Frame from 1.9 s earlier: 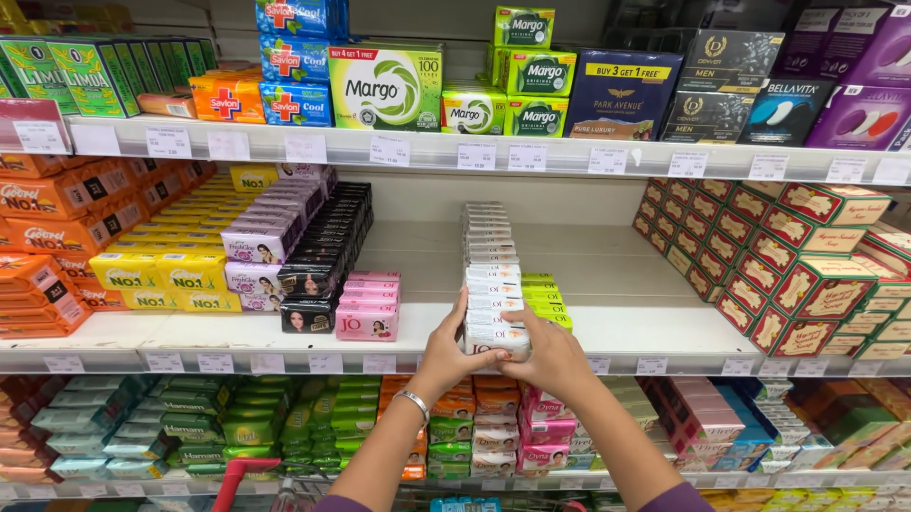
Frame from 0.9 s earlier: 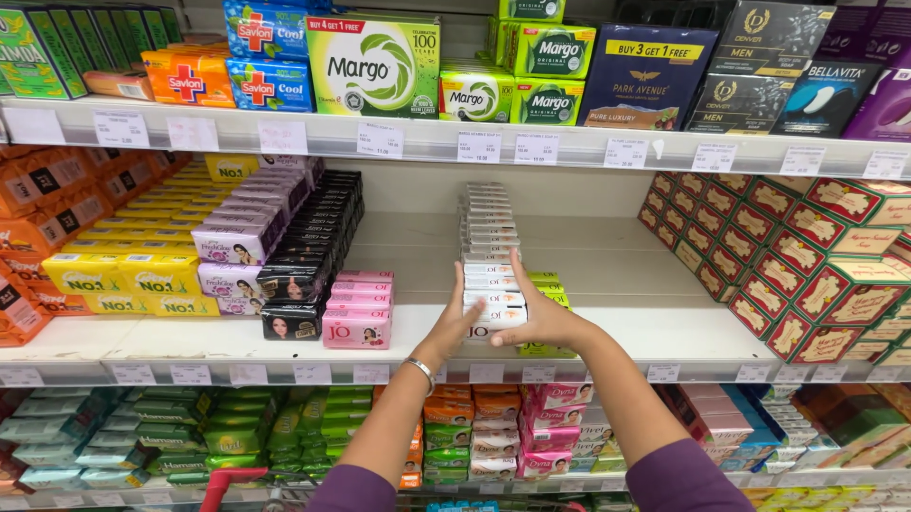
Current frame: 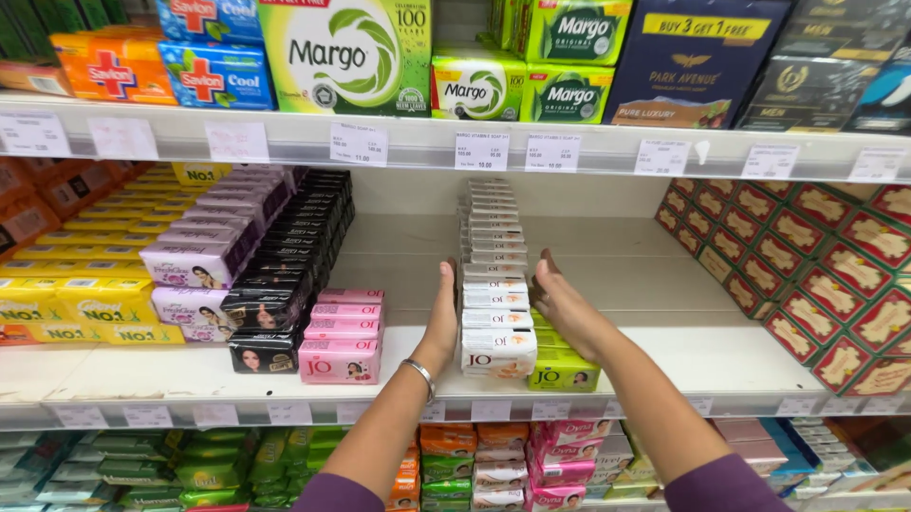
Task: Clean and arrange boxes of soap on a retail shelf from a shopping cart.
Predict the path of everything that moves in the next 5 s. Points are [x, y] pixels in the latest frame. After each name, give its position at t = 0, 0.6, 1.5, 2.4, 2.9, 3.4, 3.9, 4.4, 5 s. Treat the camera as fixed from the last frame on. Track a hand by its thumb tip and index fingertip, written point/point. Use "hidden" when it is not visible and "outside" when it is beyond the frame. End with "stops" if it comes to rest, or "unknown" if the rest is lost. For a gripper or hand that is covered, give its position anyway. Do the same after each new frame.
white Jo soap multipack: [497, 321] [530, 320] [530, 320] [530, 320] [530, 320] [530, 320] [530, 320] [504, 344] [503, 337]
left hand: [444, 265]/[460, 260] [469, 191]/[481, 200] [493, 147]/[531, 159] [496, 155]/[517, 162] [500, 156]/[508, 161] [483, 163]/[518, 172] [460, 210]/[495, 214] [477, 279]/[494, 281] [502, 361]/[464, 313]
right hand: [541, 264]/[530, 263] [556, 201]/[539, 209] [548, 162]/[519, 185] [540, 150]/[518, 175] [541, 152]/[518, 178] [549, 155]/[527, 184] [536, 201]/[515, 221] [499, 305]/[515, 269] [507, 394]/[498, 340]

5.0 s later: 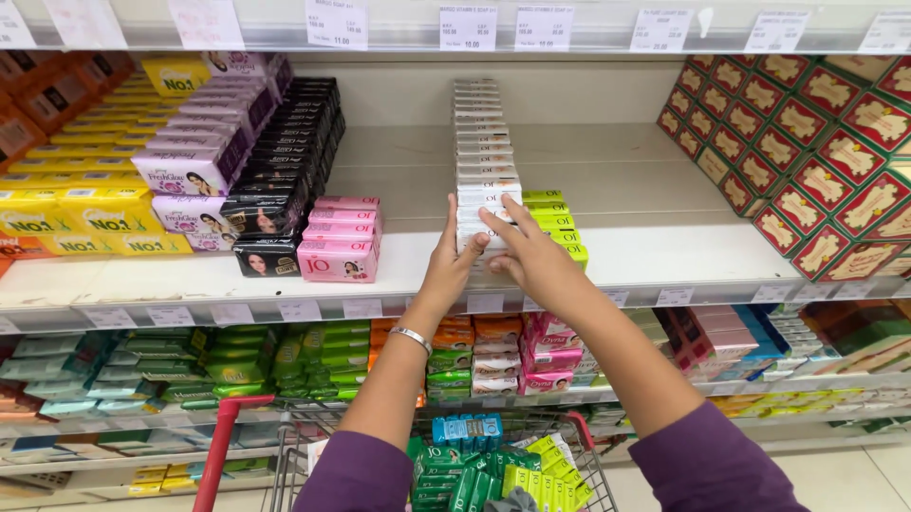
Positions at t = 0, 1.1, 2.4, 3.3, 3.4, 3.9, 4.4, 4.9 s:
white Jo soap multipack: [488, 218] [495, 255] hidden hidden hidden hidden hidden hidden
pink Jo soap multipack with red label: hidden [379, 499] [388, 500] [430, 498] [427, 501] outside outside outside
grey cleaning cloth: [515, 502] [515, 502] outside outside outside [466, 493] [472, 491] outside
left hand: [486, 236]/[451, 196] [460, 432]/[453, 388] [395, 488]/outside outside/[427, 511] outside/[425, 509] outside outside outside
right hand: [490, 265]/[484, 216] [470, 429]/[441, 400] outside/[460, 492] outside outside/[447, 502] [483, 491]/[476, 474] [484, 481]/[464, 477] outside

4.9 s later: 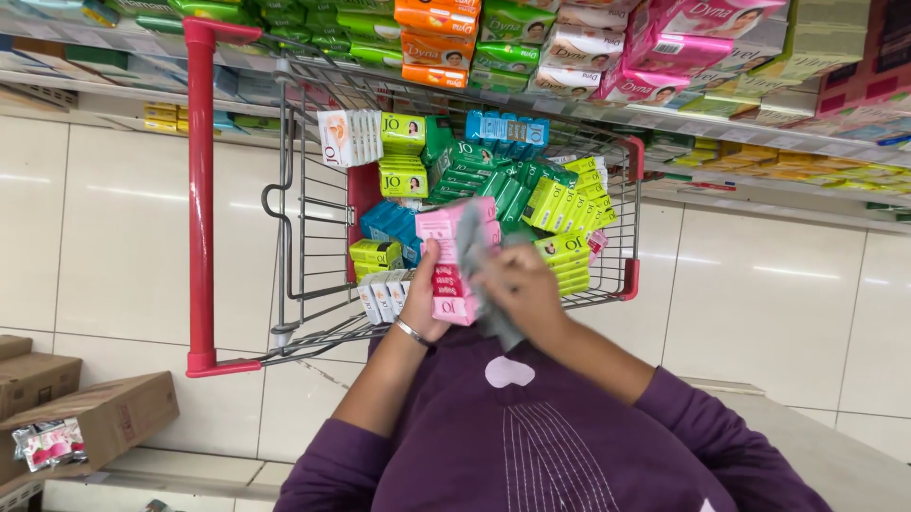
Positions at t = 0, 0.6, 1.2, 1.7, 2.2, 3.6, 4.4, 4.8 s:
pink Jo soap multipack with red label: [455, 260] [489, 277] [474, 283] [473, 281] [474, 286] [448, 238] [461, 287] [464, 289]
grey cleaning cloth: [487, 277] [508, 287] [513, 256] [510, 257] [499, 247] [492, 281] [483, 276] [486, 273]
left hand: [431, 247]/[469, 239] [496, 327]/[485, 257] [422, 258]/[474, 256] [441, 256]/[473, 246] [443, 257]/[480, 247] [419, 242]/[455, 223] [416, 256]/[451, 228] [437, 257]/[472, 238]
right hand: [483, 281]/[481, 258] [509, 292]/[503, 274] [500, 222]/[496, 214] [497, 238]/[492, 226] [486, 231]/[482, 224] [504, 273]/[494, 241] [484, 278]/[479, 248] [487, 278]/[479, 254]

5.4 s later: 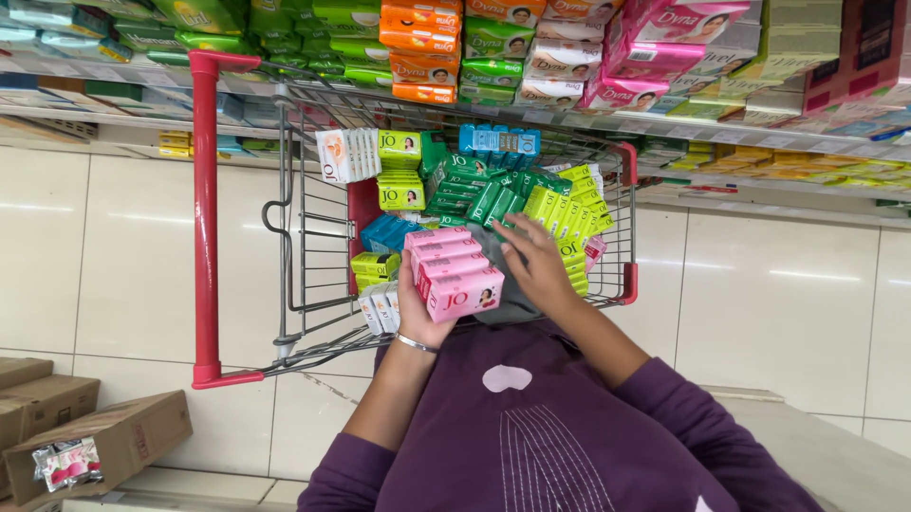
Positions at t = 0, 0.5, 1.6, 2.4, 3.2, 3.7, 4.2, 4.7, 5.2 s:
pink Jo soap multipack with red label: [454, 273] [461, 267] [462, 261] [448, 210] outside outside outside outside outside
left hand: [403, 249]/[442, 233] [414, 259]/[452, 248] [454, 274]/[430, 241] [445, 231]/[415, 190] [330, 73]/outside outside outside outside outside
right hand: [502, 252]/[496, 225] [483, 291]/[482, 242] [481, 278]/[479, 249] [464, 245]/[471, 198] [369, 98]/[381, 5] outside outside outside outside

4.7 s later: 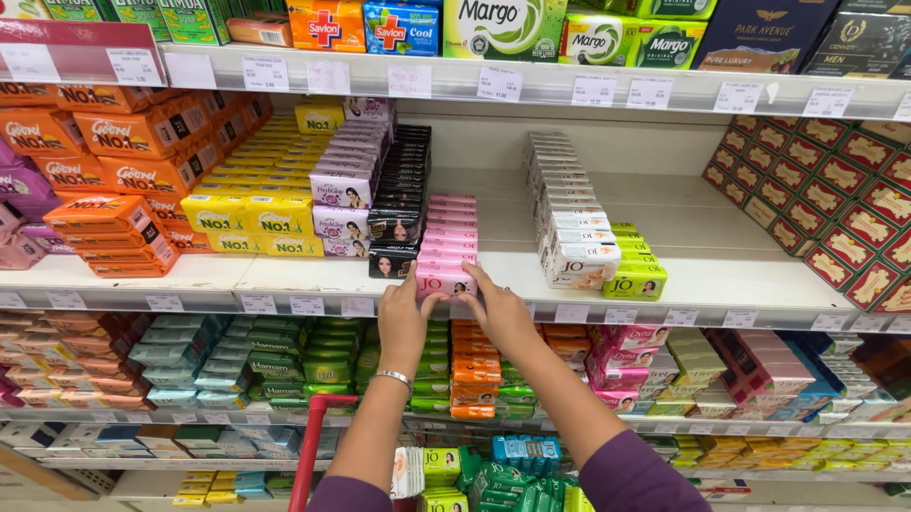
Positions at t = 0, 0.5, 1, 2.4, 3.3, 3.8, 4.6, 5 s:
grey cleaning cloth: outside outside outside outside outside outside outside [568, 510]
left hand: [446, 296]/[414, 261] [446, 291]/[414, 273] [442, 305]/[417, 279] outside outside outside outside outside
right hand: [460, 297]/[467, 261] [459, 294]/[466, 259] [473, 300]/[482, 259] outside outside outside outside/[576, 503] outside/[558, 504]

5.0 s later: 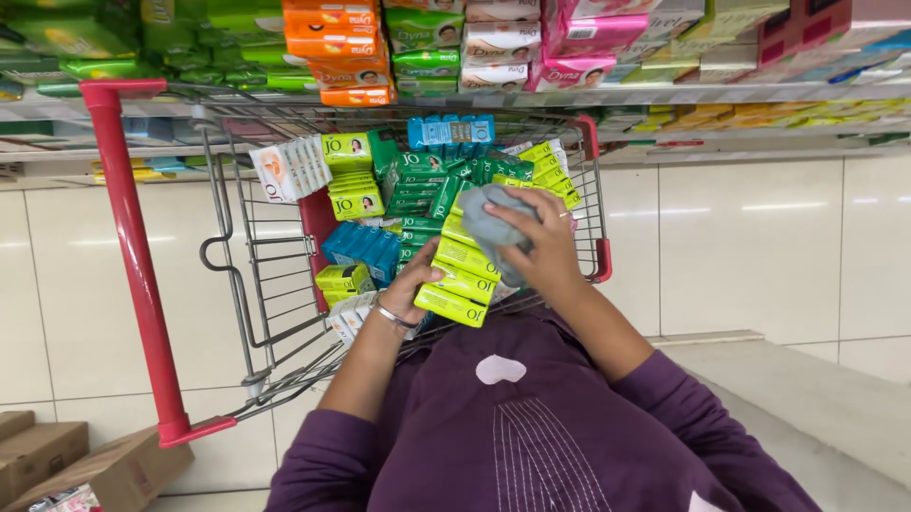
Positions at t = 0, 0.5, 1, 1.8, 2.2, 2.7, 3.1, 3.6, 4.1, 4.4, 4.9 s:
grey cleaning cloth: [495, 228] [477, 263] [470, 274] [445, 289] [512, 256] [492, 261] [496, 269] [482, 275] [498, 267] [501, 248] [491, 253]
lime green Jo soap multipack: [464, 265] [454, 249] [441, 252] [430, 259] [467, 255] [439, 246] [440, 270] [448, 285] [475, 316] [463, 287] [457, 286]
left hand: [441, 274]/[461, 241] [426, 249]/[453, 232] [417, 258]/[447, 240] [423, 248]/[452, 242] [451, 262]/[475, 249] [398, 251]/[437, 226] [414, 284]/[444, 250] [433, 295]/[451, 256] [478, 328]/[473, 263] [413, 256]/[471, 248] [428, 257]/[463, 251]
right hand: [498, 257]/[484, 221] [489, 284]/[484, 246] [486, 289]/[473, 258] [464, 304]/[444, 276] [523, 239]/[511, 214] [508, 282]/[490, 252] [504, 300]/[484, 276] [489, 303]/[474, 271] [526, 279]/[493, 255] [497, 220]/[480, 194] [487, 259]/[480, 220]

